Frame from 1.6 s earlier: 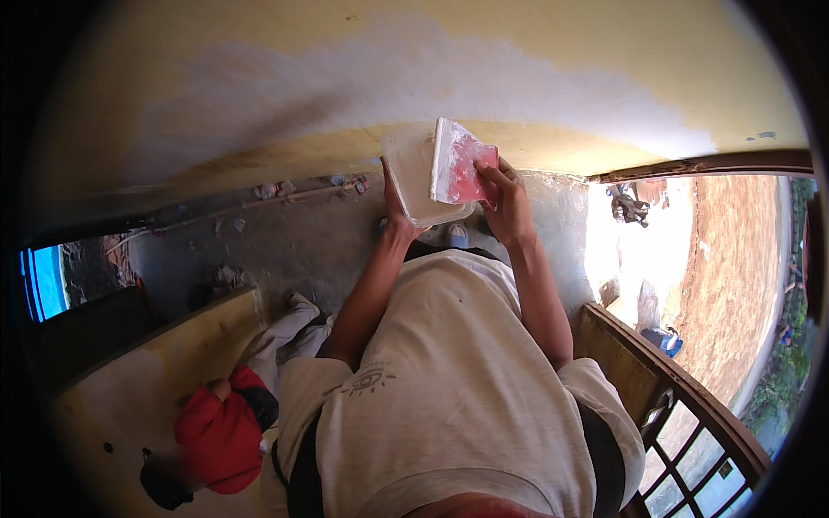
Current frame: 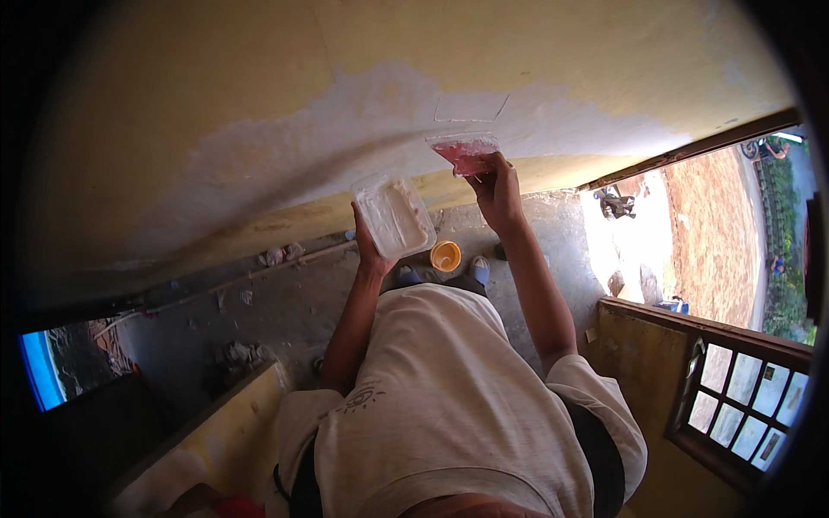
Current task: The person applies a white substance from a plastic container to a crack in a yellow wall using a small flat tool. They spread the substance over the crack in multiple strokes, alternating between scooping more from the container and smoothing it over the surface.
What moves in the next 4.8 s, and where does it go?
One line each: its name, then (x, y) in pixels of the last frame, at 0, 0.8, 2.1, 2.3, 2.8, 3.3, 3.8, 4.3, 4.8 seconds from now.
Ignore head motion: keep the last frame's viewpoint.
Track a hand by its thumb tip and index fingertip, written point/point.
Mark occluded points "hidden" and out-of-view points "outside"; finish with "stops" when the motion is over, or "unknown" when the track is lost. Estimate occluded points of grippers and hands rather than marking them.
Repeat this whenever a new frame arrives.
red plastic putty scraper: (465, 154) (480, 149) (528, 56) (486, 131) (530, 80) (505, 153) (598, 84) (583, 88) (548, 147)
clear plastic container of white putty: (394, 216) (389, 223) (383, 220) (384, 219) (381, 223) (394, 219) (422, 209) (450, 208) (482, 218)
left hand: (360, 203)/(392, 187) (350, 210)/(385, 192) (346, 211)/(376, 192) (346, 212)/(376, 193) (347, 214)/(374, 195) (360, 208)/(388, 189) (389, 202)/(411, 183) (418, 200)/(438, 179) (454, 215)/(473, 192)
right hand: (489, 153)/(475, 154) (506, 147)/(493, 149) (567, 78)/(545, 71) (513, 137)/(497, 139) (559, 78)/(540, 74) (526, 147)/(508, 145) (622, 107)/(610, 99) (606, 90)/(594, 90) (561, 143)/(548, 143)

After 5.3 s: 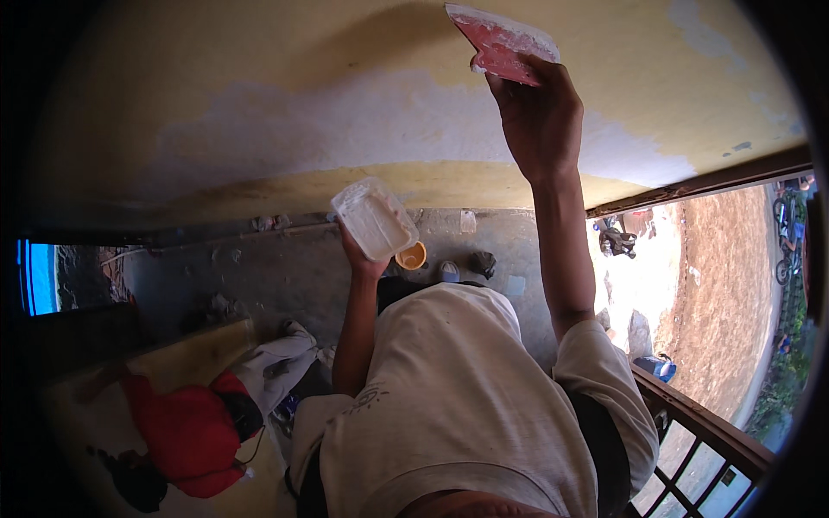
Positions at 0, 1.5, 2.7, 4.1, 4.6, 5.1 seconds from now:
red plastic putty scraper: (504, 43) (345, 156) (331, 122) (447, 33) (360, 154) (370, 20)
clear plastic container of white putty: (374, 218) (297, 202) (298, 192) (334, 193) (322, 208) (319, 199)
left hand: (339, 216)/(364, 195) (270, 193)/(292, 176) (274, 181)/(299, 169) (303, 182)/(333, 169) (293, 197)/(319, 182) (289, 194)/(315, 178)
right hand: (533, 67)/(510, 59) (355, 159)/(347, 158) (350, 117)/(339, 120) (471, 59)/(438, 38) (376, 152)/(364, 154) (395, 39)/(374, 32)

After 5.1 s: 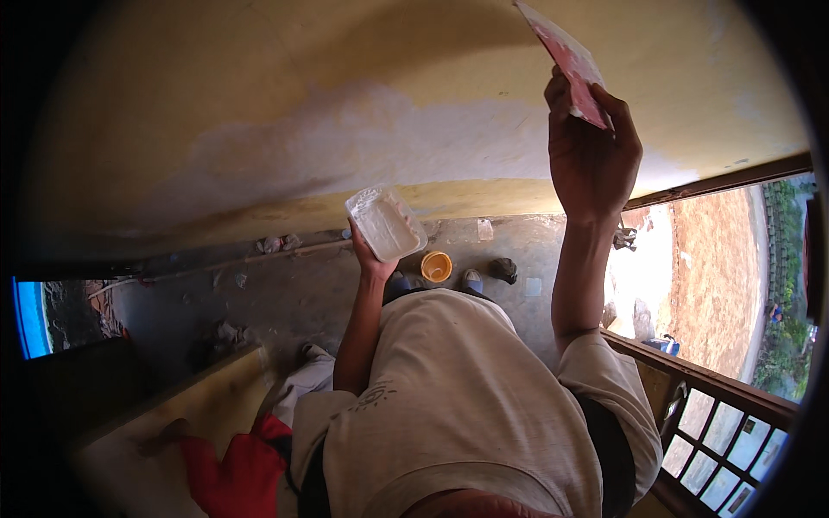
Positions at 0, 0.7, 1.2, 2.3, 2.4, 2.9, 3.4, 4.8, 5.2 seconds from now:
red plastic putty scraper: (570, 65) (503, 140) (558, 165) (563, 175) (544, 180) (457, 182) (492, 65) (452, 161) (537, 63)
clear plastic container of white putty: (386, 221) (405, 215) (421, 220) (458, 225) (456, 230) (407, 243) (386, 219) (366, 228) (370, 227)
left hand: (351, 217)/(378, 198) (370, 204)/(400, 190) (388, 207)/(418, 193) (426, 218)/(449, 199) (422, 226)/(444, 206) (371, 244)/(394, 220) (351, 214)/(377, 196) (334, 216)/(361, 203) (338, 216)/(364, 203)
right hand: (596, 96)/(571, 79) (527, 138)/(510, 137) (579, 164)/(570, 165) (572, 191)/(562, 182) (555, 193)/(544, 186) (467, 188)/(454, 187) (527, 87)/(500, 82) (469, 161)/(454, 161) (571, 95)/(547, 82)

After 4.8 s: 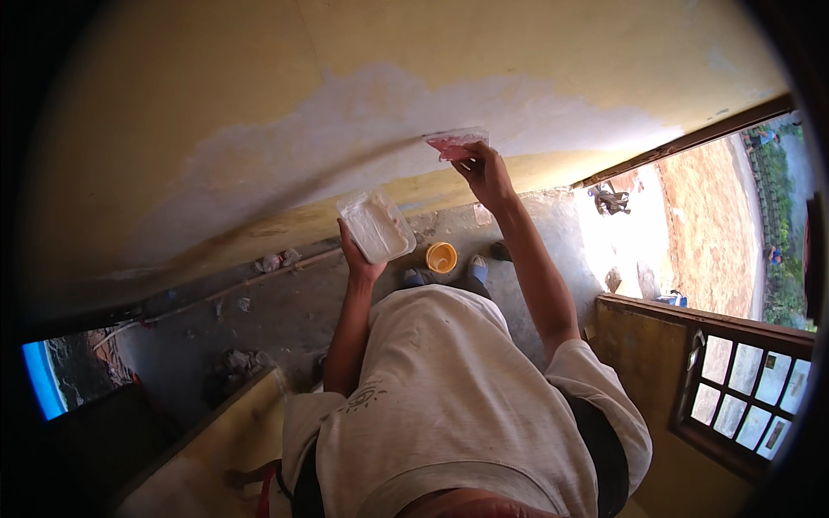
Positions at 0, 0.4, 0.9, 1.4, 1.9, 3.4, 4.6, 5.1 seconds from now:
red plastic putty scraper: (457, 144) (543, 39) (451, 152) (536, 45) (498, 153) (582, 67) (481, 135) (558, 105)
clear plastic container of white putty: (376, 225) (380, 224) (385, 222) (386, 218) (394, 215) (421, 212) (421, 216) (417, 220)
left hand: (341, 218)/(366, 201) (345, 218)/(369, 201) (347, 212)/(376, 195) (351, 210)/(377, 194) (359, 206)/(392, 190) (386, 210)/(408, 191) (384, 216)/(408, 196) (383, 219)/(405, 199)
right hand: (474, 142)/(459, 144) (577, 65)/(554, 55) (469, 152)/(458, 153) (579, 74)/(557, 62) (514, 154)/(505, 154) (606, 86)/(583, 69) (504, 133)/(493, 132) (576, 120)/(552, 106)

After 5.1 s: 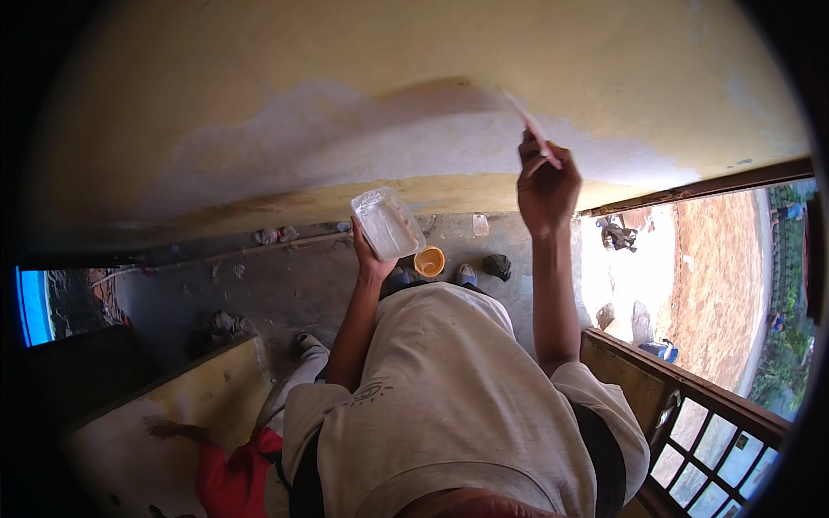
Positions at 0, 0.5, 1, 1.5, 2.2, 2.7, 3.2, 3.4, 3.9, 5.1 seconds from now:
red plastic putty scraper: (532, 127) (558, 100) (431, 146) (515, 160) (600, 135) (624, 109) (517, 139) (614, 104) (410, 173) (486, 74)
clear plastic container of white putty: (387, 223) (378, 220) (382, 221) (397, 221) (410, 220) (413, 219) (417, 217) (413, 217) (375, 220) (359, 214)
left hand: (354, 217)/(381, 200) (343, 213)/(369, 198) (346, 214)/(373, 199) (363, 213)/(389, 199) (376, 213)/(400, 197) (379, 212)/(404, 196) (382, 208)/(410, 194) (378, 207)/(406, 193) (341, 212)/(368, 196) (325, 203)/(355, 191)
right hand: (550, 145)/(525, 127) (583, 128)/(561, 103) (460, 152)/(437, 146) (528, 165)/(505, 148) (607, 161)/(590, 136) (641, 138)/(615, 111) (545, 143)/(530, 142) (639, 125)/(622, 110) (434, 171)/(420, 172) (524, 83)/(501, 77)

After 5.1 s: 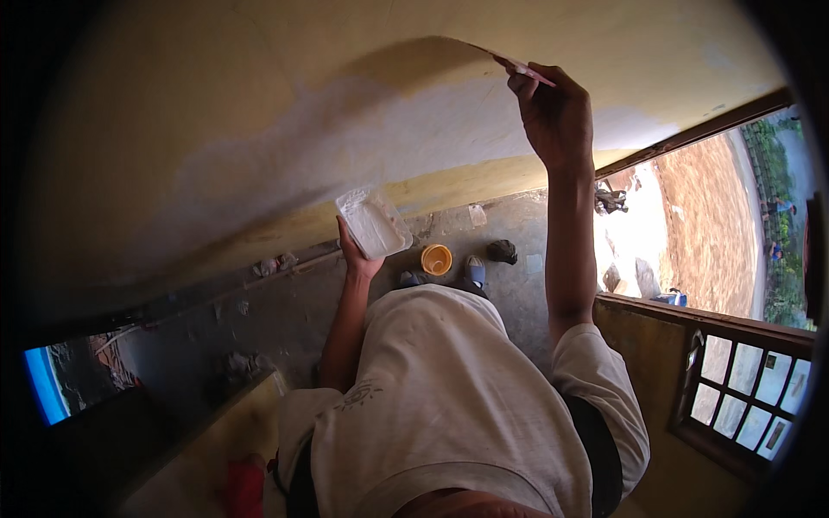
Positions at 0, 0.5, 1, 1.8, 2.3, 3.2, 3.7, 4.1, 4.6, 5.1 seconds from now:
red plastic putty scraper: (505, 62) (465, 172) (443, 207) (596, 131) (561, 81) (618, 43) (582, 54) (540, 99) (505, 142) (650, 36)
clear plastic container of white putty: (374, 221) (370, 225) (389, 214) (424, 218) (452, 214) (463, 209) (458, 207) (455, 204) (440, 203) (434, 204)
left hand: (338, 217)/(365, 200) (337, 218)/(363, 201) (354, 200)/(388, 186) (388, 203)/(424, 193) (416, 203)/(447, 188) (430, 199)/(458, 185) (423, 195)/(453, 182) (419, 192)/(450, 179) (403, 191)/(435, 178) (396, 191)/(429, 180)
right hand: (541, 68)/(520, 65) (475, 180)/(469, 172) (459, 221)/(448, 208) (594, 144)/(596, 137) (581, 80)/(583, 75) (628, 60)/(629, 61) (601, 58)/(606, 62) (556, 101)/(563, 103) (522, 140)/(526, 139) (623, 34)/(647, 36)

